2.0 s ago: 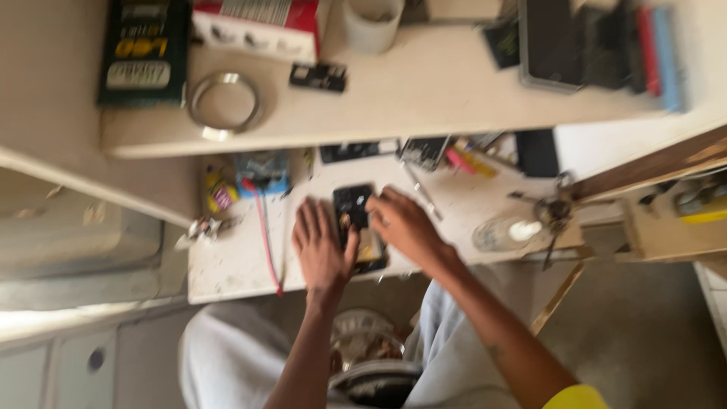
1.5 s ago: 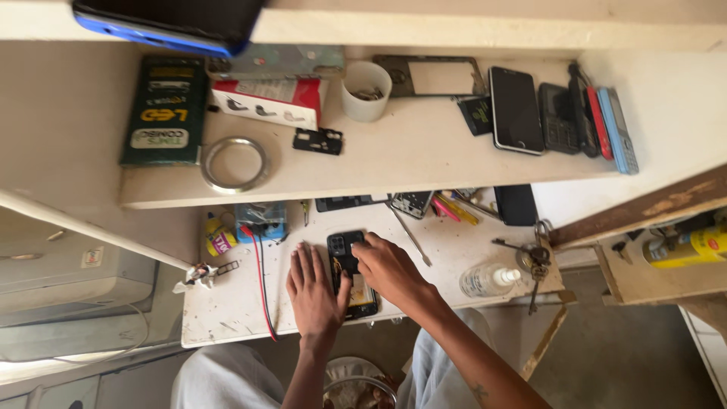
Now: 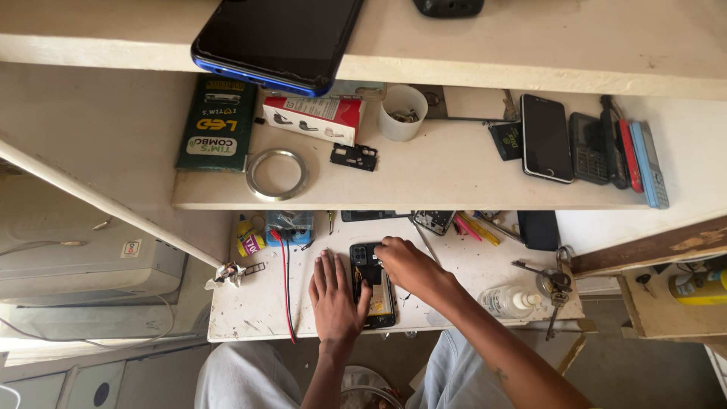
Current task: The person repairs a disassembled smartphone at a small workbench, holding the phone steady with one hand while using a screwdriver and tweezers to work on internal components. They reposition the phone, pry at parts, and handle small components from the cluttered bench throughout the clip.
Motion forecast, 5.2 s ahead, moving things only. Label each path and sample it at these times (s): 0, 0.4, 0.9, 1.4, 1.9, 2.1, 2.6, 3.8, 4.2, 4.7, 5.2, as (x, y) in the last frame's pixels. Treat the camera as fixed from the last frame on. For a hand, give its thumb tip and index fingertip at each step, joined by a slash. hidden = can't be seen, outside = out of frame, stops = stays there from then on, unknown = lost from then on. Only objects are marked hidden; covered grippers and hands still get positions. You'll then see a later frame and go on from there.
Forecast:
right hand: (389, 265)/(388, 262) (381, 262)/(368, 246) (370, 262)/(392, 267) (377, 259)/(378, 258) (364, 260)/(367, 258) (377, 264)/(374, 260) (363, 250)/(372, 246) (381, 259)/(373, 247) (372, 257)/(373, 249) (371, 256)/(373, 247) (370, 244)/(383, 246)

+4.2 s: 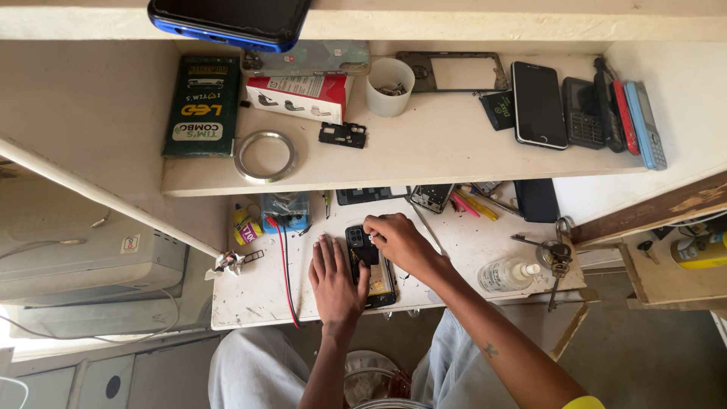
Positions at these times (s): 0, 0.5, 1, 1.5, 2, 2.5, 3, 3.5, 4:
small silver precision screwdriver: (374, 234) (372, 235) (373, 232) (373, 233) (373, 230) (373, 228) (368, 231) (367, 232) (359, 229)
left hand: (362, 262)/(331, 237) (361, 262)/(331, 238) (360, 264)/(330, 239) (360, 265)/(328, 242) (362, 263)/(332, 239) (359, 253)/(330, 237) (356, 255)/(330, 241) (350, 253)/(328, 240) (348, 253)/(323, 239)

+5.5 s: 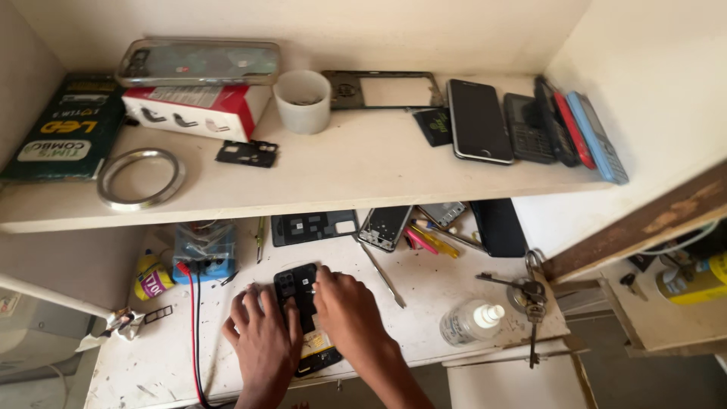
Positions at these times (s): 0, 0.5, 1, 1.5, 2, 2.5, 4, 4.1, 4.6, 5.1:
right hand: (317, 286)/(322, 276) (323, 281)/(330, 282) (333, 288)/(327, 279) (332, 280)/(331, 273) (325, 282)/(329, 276) (323, 285)/(326, 279) (333, 274)/(335, 272) (332, 274)/(335, 271) (331, 287)/(336, 283) (327, 277)/(332, 273)

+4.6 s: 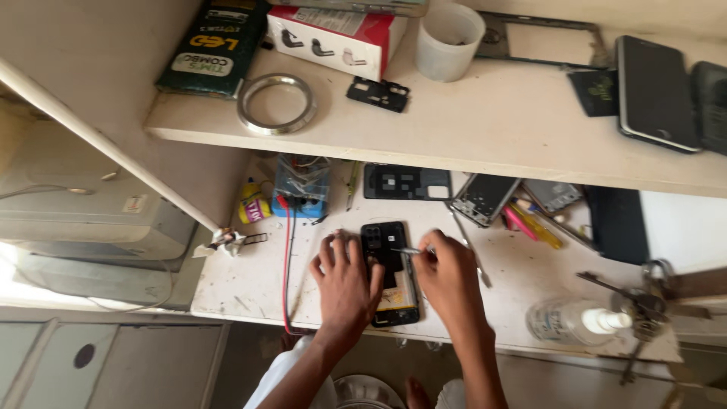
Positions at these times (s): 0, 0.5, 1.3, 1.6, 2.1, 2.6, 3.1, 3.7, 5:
small silver precision screwdriver: (413, 251) (413, 243) (423, 248) (425, 247) (416, 249) (409, 246) (401, 239) (397, 238) (407, 231)
right hand: (418, 252)/(424, 248) (416, 241)/(422, 237) (431, 249)/(432, 245) (432, 249)/(433, 244) (422, 251)/(426, 247) (415, 249)/(418, 242) (406, 238)/(409, 233) (405, 235)/(409, 231) (415, 232)/(414, 224)

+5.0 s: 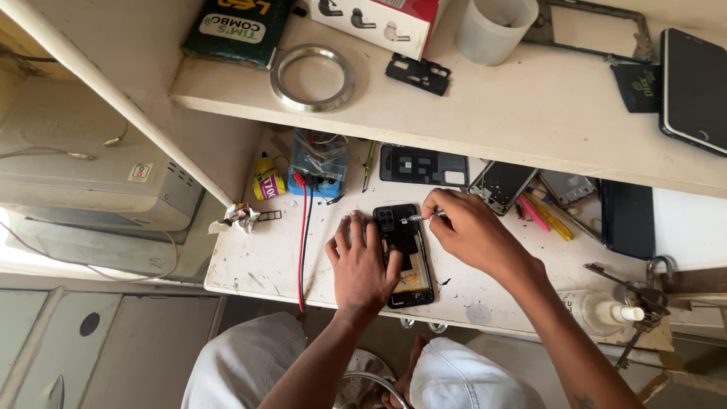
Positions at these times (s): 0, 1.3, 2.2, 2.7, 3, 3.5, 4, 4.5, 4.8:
small silver precision screwdriver: (423, 217) hidden (394, 225) (395, 223) (396, 224) (393, 223) (390, 224) (383, 224) (391, 225)
right hand: (431, 218)/(431, 210) (386, 225)/(394, 217) (400, 220)/(403, 212) (401, 220)/(404, 214) (402, 230)/(397, 219) (391, 215)/(402, 217) (390, 218)/(391, 212) (382, 221)/(385, 222) (391, 217)/(403, 217)

